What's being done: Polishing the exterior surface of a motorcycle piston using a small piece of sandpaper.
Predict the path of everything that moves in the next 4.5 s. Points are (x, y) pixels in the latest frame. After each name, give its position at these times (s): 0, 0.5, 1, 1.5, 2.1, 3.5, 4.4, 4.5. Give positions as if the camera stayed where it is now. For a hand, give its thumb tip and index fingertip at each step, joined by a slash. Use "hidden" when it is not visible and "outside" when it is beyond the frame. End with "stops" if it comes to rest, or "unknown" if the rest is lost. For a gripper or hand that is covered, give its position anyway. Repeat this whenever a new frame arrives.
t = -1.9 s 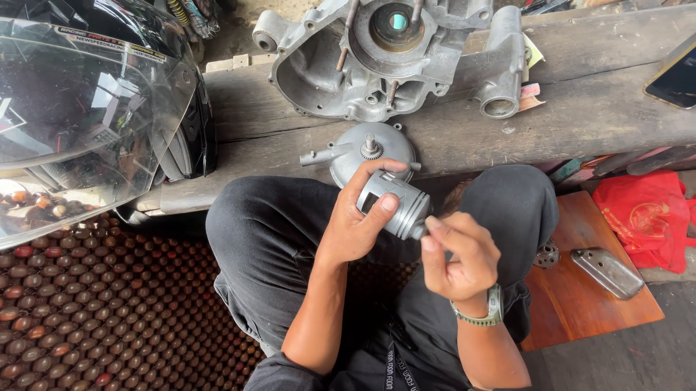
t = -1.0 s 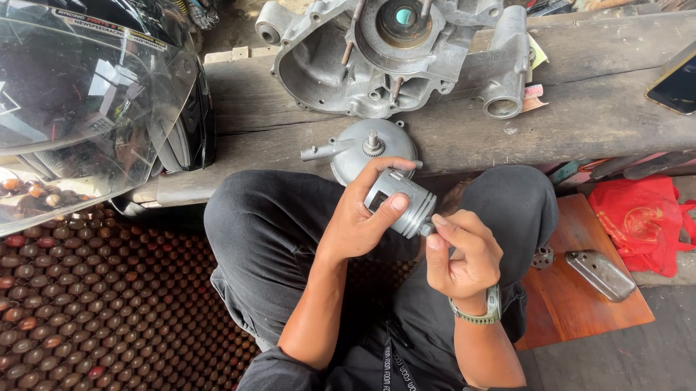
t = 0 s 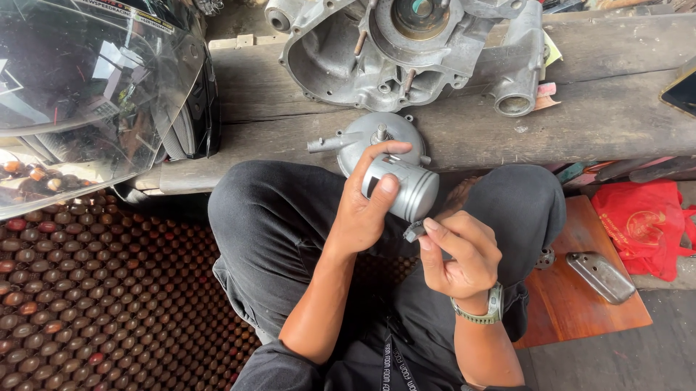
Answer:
small folded gray sandpaper: (414, 231) (443, 209) (430, 218) (435, 213) (410, 221) (390, 227) (415, 219) (409, 223)
left hand: (396, 179)/(407, 149) (392, 191)/(416, 162) (407, 196)/(413, 165) (410, 190)/(417, 160) (397, 175)/(413, 156) (369, 160)/(404, 152) (354, 159)/(402, 157) (354, 158)/(403, 156)
right hand: (426, 229)/(423, 215) (452, 210)/(452, 197) (437, 219)/(439, 208) (441, 213)/(441, 201) (418, 220)/(418, 208) (402, 227)/(397, 212) (424, 220)/(422, 204) (418, 222)/(416, 208)

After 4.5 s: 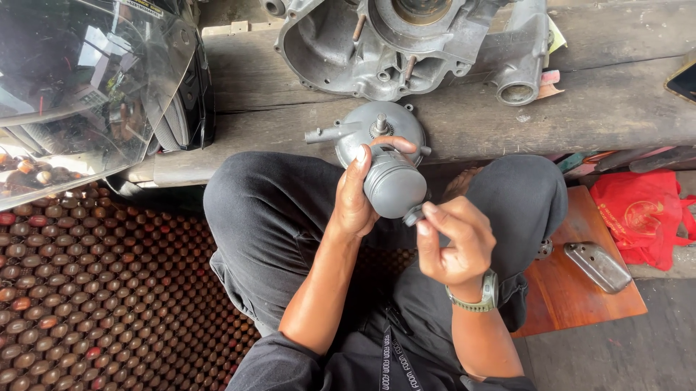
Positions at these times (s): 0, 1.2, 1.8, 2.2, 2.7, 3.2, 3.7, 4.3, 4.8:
gray metal piston: (393, 182) (390, 188) (395, 191) (396, 190) (393, 186) (399, 192) (401, 191) (401, 187) (403, 193)
small folded gray sandpaper: (414, 216) (419, 218) (432, 214) (428, 218) (418, 220) (437, 208) (441, 206) (433, 205) (440, 203)
left hand: (358, 149)/(409, 147) (358, 151)/(415, 153) (363, 152)/(417, 157) (364, 151)/(419, 154) (360, 153)/(411, 152) (374, 160)/(419, 160) (377, 163)/(421, 159) (376, 157)/(417, 155) (393, 171)/(421, 156)
right hand: (423, 215)/(422, 201) (428, 218)/(427, 203) (442, 214)/(440, 202) (439, 216)/(436, 204) (430, 218)/(427, 207) (440, 209)/(441, 198) (447, 208)/(446, 199) (443, 206)/(439, 196) (449, 206)/(448, 196)

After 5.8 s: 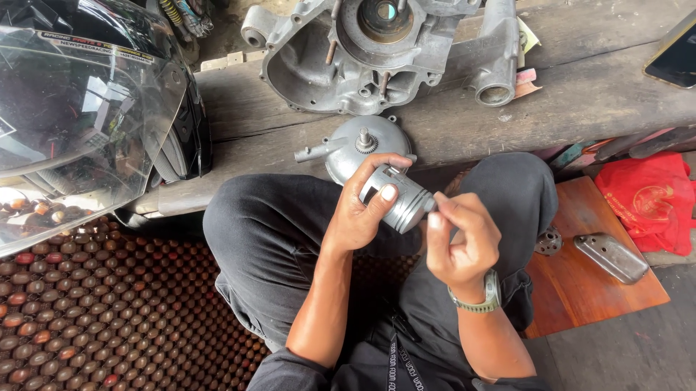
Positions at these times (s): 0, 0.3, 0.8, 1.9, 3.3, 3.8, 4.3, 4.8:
small folded gray sandpaper: (430, 204) (428, 205) (429, 203) (418, 216) (410, 226) (424, 206) (425, 213) (425, 213)
left hand: (395, 189)/(408, 162) (388, 189)/(407, 159) (383, 208)/(407, 155) (390, 202)/(399, 144) (388, 190)/(394, 152) (385, 195)/(395, 139) (383, 199)/(399, 144) (376, 205)/(400, 149)
right hand: (435, 207)/(436, 198) (435, 208)/(435, 199) (437, 206)/(436, 196) (424, 216)/(425, 204) (419, 223)/(416, 211) (431, 209)/(430, 196) (432, 215)/(431, 202) (433, 215)/(431, 200)

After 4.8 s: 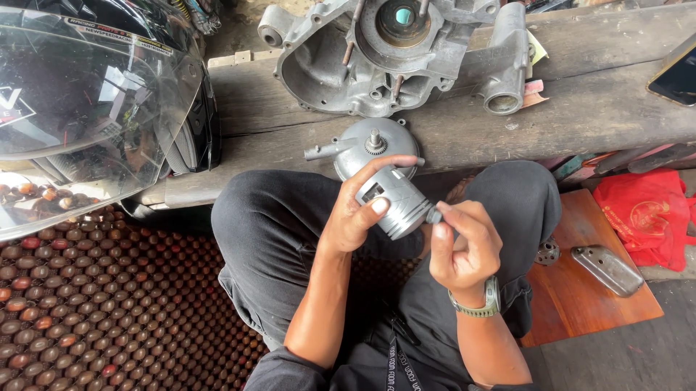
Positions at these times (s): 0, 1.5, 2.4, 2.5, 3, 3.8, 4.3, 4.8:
left hand: (388, 205)/(412, 152) (401, 207)/(406, 145) (396, 202)/(408, 145) (385, 201)/(407, 145) (385, 204)/(410, 150) (371, 199)/(413, 162) (368, 191)/(412, 165) (375, 193)/(413, 170)

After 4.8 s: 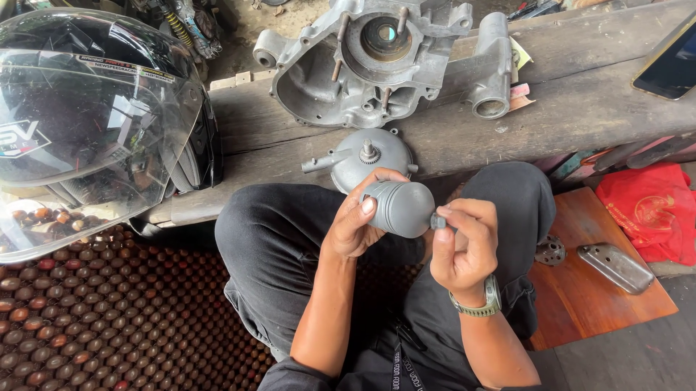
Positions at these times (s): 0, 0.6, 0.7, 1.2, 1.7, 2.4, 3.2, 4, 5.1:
small folded gray sandpaper: (438, 222) (435, 225) (432, 228) (442, 215) (438, 226) (441, 217) (446, 209) (447, 209) (441, 222)
left hand: (369, 201)/(405, 178) (372, 200)/(398, 169) (372, 203)/(397, 170) (380, 208)/(396, 172) (383, 210)/(395, 171) (376, 209)/(399, 180) (379, 218)/(402, 187) (384, 220)/(398, 179) (389, 224)/(391, 174)

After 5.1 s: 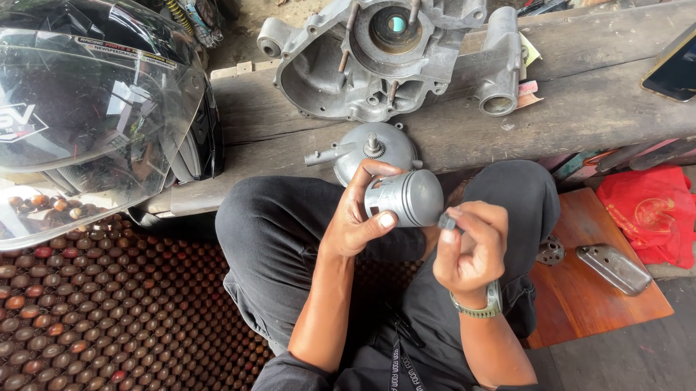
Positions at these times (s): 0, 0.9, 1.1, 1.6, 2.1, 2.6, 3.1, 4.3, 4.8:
gray metal piston: (405, 199) (412, 201) (412, 199) (413, 196) (418, 195) (417, 193) (416, 190) (414, 191) (420, 196)
small folded gray sandpaper: (447, 222) (460, 207) (452, 226) (461, 210) (456, 219) (454, 212) (450, 213) (451, 207) (449, 219)
left hand: (394, 222)/(397, 170) (414, 233)/(399, 174) (416, 229)/(411, 162) (425, 233)/(415, 165) (431, 232)/(415, 166) (435, 221)/(415, 163) (435, 214)/(412, 159) (434, 212)/(397, 167) (436, 221)/(415, 157)
right hand: (448, 226)/(452, 212) (461, 212)/(464, 203) (455, 227)/(457, 211) (462, 215)/(466, 202) (455, 224)/(460, 207) (456, 217)/(460, 202) (451, 217)/(457, 202) (452, 212)/(457, 198) (448, 225)/(457, 208)

